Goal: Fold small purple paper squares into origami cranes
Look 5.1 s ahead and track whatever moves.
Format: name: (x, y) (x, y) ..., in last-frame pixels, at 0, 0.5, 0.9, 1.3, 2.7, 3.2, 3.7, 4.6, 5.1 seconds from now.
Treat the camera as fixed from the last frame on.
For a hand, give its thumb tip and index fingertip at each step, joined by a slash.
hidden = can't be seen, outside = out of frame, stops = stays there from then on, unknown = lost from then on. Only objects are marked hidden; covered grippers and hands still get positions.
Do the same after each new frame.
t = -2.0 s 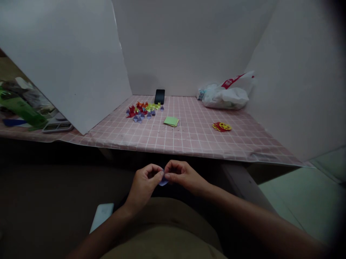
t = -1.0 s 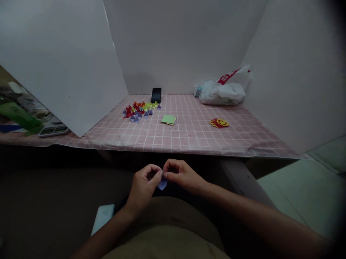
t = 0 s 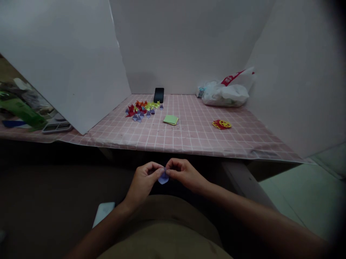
purple origami paper: (163, 178) (163, 179) (161, 172) (164, 170) (165, 172) (163, 168) (162, 166) (163, 170) (163, 172)
left hand: (164, 168)/(165, 171) (165, 170)/(164, 173) (156, 165)/(157, 166) (157, 167)/(159, 169) (166, 170)/(167, 168) (162, 166)/(163, 163) (162, 167)/(162, 163) (164, 169)/(162, 167) (163, 168)/(161, 166)
right hand: (165, 173)/(167, 173) (165, 173)/(166, 174) (162, 174)/(166, 169) (169, 171)/(169, 166) (170, 168)/(168, 166) (164, 166)/(166, 166) (165, 164)/(166, 166) (163, 173)/(165, 167) (163, 174)/(164, 167)

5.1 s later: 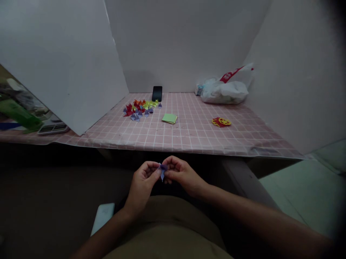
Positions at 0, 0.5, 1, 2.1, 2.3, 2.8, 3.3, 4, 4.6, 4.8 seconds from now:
purple origami paper: (163, 172) (162, 172) (163, 173) (164, 175) (165, 175) (164, 177) stops
left hand: (162, 169)/(161, 167) (162, 170)/(162, 167) (163, 171)/(161, 168) (160, 170)/(164, 173) (161, 170)/(164, 175) stops
right hand: (162, 174)/(164, 167) (163, 174)/(164, 168) (164, 174)/(164, 168) (166, 171)/(166, 175) (165, 172)/(166, 176) (165, 172)/(166, 178) (164, 172)/(166, 179) (165, 171)/(166, 176) stops

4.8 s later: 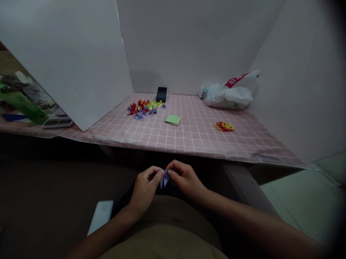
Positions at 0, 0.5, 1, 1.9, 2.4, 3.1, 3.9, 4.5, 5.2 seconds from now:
right hand: (167, 171)/(168, 175) (167, 171)/(167, 175) (169, 165)/(170, 173) (164, 172)/(165, 173) (165, 171)/(166, 172) (166, 170)/(166, 172) (165, 171)/(167, 173) (164, 173)/(168, 175) (168, 166)/(169, 172)

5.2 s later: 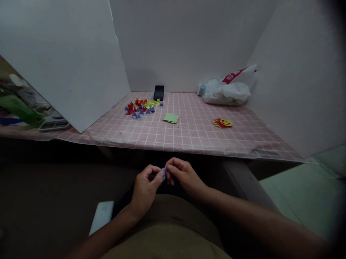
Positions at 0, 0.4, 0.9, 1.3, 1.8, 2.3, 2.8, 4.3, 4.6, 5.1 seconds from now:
left hand: (165, 171)/(164, 177) (167, 173)/(166, 177) (168, 175)/(167, 172) (167, 174)/(162, 168) (162, 169)/(163, 172) (160, 168)/(161, 171) (160, 168)/(161, 171) (159, 169)/(160, 170) (160, 170)/(161, 171) (164, 172)/(162, 171)
right hand: (165, 165)/(167, 172) (165, 167)/(168, 172) (166, 165)/(170, 169) (166, 165)/(169, 168) (164, 168)/(168, 171) (162, 169)/(165, 171) stops

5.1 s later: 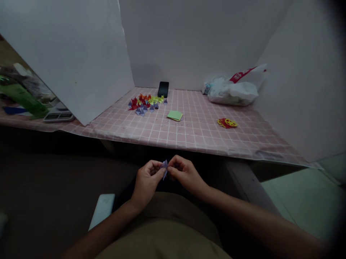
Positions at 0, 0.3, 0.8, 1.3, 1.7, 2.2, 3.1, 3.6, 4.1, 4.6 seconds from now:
purple origami paper: (165, 169) (165, 170) (167, 168) (168, 166) (167, 164) (165, 167) (165, 167) (163, 169) (168, 163) (166, 161)
left hand: (167, 168)/(165, 167) (168, 170)/(166, 169) (168, 170)/(164, 163) (165, 167)/(160, 161) (162, 166)/(157, 162) (163, 166)/(160, 165) (163, 165)/(163, 167) (163, 165)/(159, 163) (164, 168)/(161, 161) (164, 167)/(167, 162)
right hand: (167, 168)/(170, 170) (166, 168)/(169, 171) (168, 163)/(173, 168) (170, 161)/(174, 166) (171, 160)/(175, 164) (167, 166)/(172, 171) (167, 168)/(169, 173) (166, 166)/(168, 168) (169, 162)/(172, 168) (168, 165)/(170, 171)

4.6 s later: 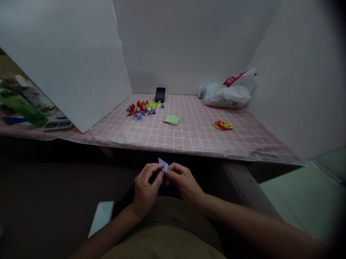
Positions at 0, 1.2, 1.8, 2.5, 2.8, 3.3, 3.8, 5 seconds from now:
purple origami paper: (163, 165) (162, 170) (164, 171) (165, 169) (167, 169) (167, 169) (168, 171) (165, 166)
left hand: (161, 172)/(164, 167) (161, 170)/(160, 170) (165, 173)/(164, 179) (165, 174)/(162, 181) (166, 175)/(161, 183) (167, 174)/(163, 183) (167, 175)/(164, 183) (162, 171)/(162, 178)
right hand: (164, 170)/(167, 175) (163, 171)/(165, 176) (163, 170)/(166, 175) (167, 162)/(170, 169) (162, 172)/(167, 177) (163, 170)/(166, 175) stops

